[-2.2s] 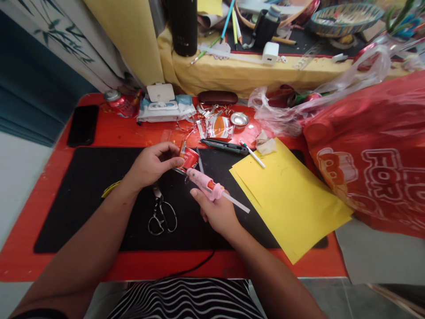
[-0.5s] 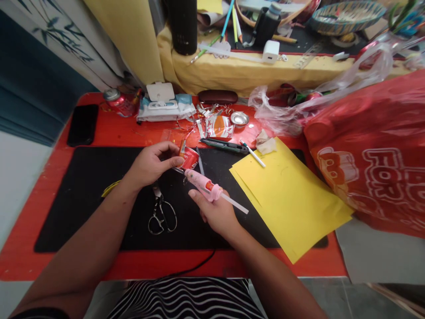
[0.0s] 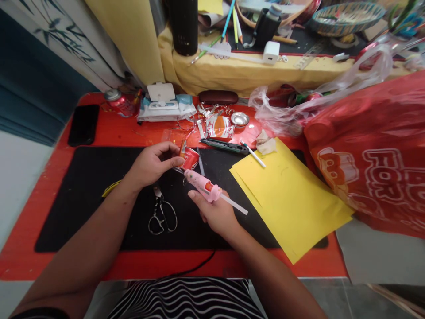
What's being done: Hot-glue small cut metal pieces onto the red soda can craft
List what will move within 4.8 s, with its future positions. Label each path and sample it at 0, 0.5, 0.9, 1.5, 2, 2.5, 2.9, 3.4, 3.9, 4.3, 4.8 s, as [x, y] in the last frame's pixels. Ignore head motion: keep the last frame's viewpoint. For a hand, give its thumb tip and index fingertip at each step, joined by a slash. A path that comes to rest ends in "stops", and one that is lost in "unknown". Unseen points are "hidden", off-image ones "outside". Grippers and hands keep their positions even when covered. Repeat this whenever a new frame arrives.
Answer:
red soda can craft: [188, 159] [188, 160] [188, 160] [187, 162] [187, 161] [186, 161] [186, 160] [187, 161] [182, 161] [176, 166] [171, 171]
pink hot glue gun: [204, 185] [202, 186] [208, 184] [214, 181] [215, 181] stops
left hand: [189, 160]/[179, 157] [189, 161]/[179, 157] [189, 160]/[179, 157] [189, 160]/[179, 157] [188, 159]/[178, 156] [185, 155]/[178, 155] [182, 148]/[179, 148] [186, 154]/[190, 146] [179, 158]/[178, 146] [174, 168]/[177, 152] [171, 178]/[174, 158]
right hand: [187, 191]/[187, 184] [185, 193]/[185, 186] [190, 189]/[191, 176] [197, 184]/[195, 171] [198, 183]/[196, 172] [199, 184]/[196, 172] [200, 184]/[195, 176] [202, 183]/[198, 189] [204, 184]/[198, 183] [203, 183]/[206, 200] [202, 183]/[204, 196]

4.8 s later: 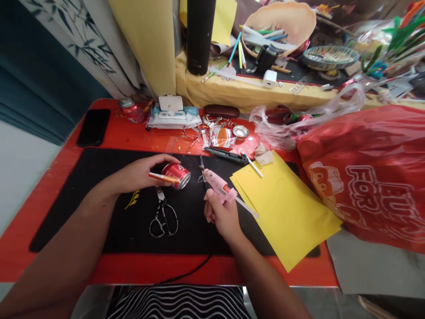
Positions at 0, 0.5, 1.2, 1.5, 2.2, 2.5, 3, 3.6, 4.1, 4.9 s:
red soda can craft: [176, 175] [183, 164] stops
pink hot glue gun: [220, 186] [219, 182] [220, 175] [219, 177] [217, 178] stops
left hand: [176, 182]/[179, 163] [189, 168]/[181, 157] [189, 165]/[181, 154] stops
right hand: [207, 187]/[207, 201] [209, 184]/[205, 197] [211, 176]/[206, 190] [210, 179]/[207, 195] [206, 180]/[207, 199] [205, 180]/[208, 200] [205, 180]/[207, 202] [204, 179]/[200, 197] [203, 180]/[197, 193] [203, 181]/[198, 175]

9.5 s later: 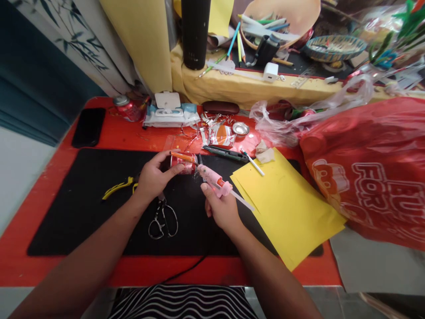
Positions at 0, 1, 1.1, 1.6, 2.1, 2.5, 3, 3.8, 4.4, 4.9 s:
right hand: [199, 183]/[199, 173] [200, 183]/[197, 173] [200, 182]/[198, 172] [200, 181]/[199, 170] [200, 183]/[196, 175] [199, 183]/[198, 173] [199, 184]/[196, 192] [197, 184]/[195, 181] [197, 185]/[195, 183] [197, 184]/[196, 178]

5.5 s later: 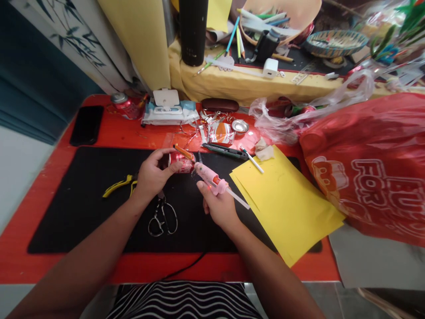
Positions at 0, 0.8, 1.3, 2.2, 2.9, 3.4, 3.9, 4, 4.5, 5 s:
right hand: [195, 182]/[195, 175] [194, 181]/[193, 177] [194, 182]/[192, 180] [193, 183]/[192, 179] [193, 183]/[192, 179] [193, 183]/[192, 178] [193, 183]/[191, 178] [192, 183]/[192, 178] [193, 183]/[191, 178] [192, 182]/[191, 184]

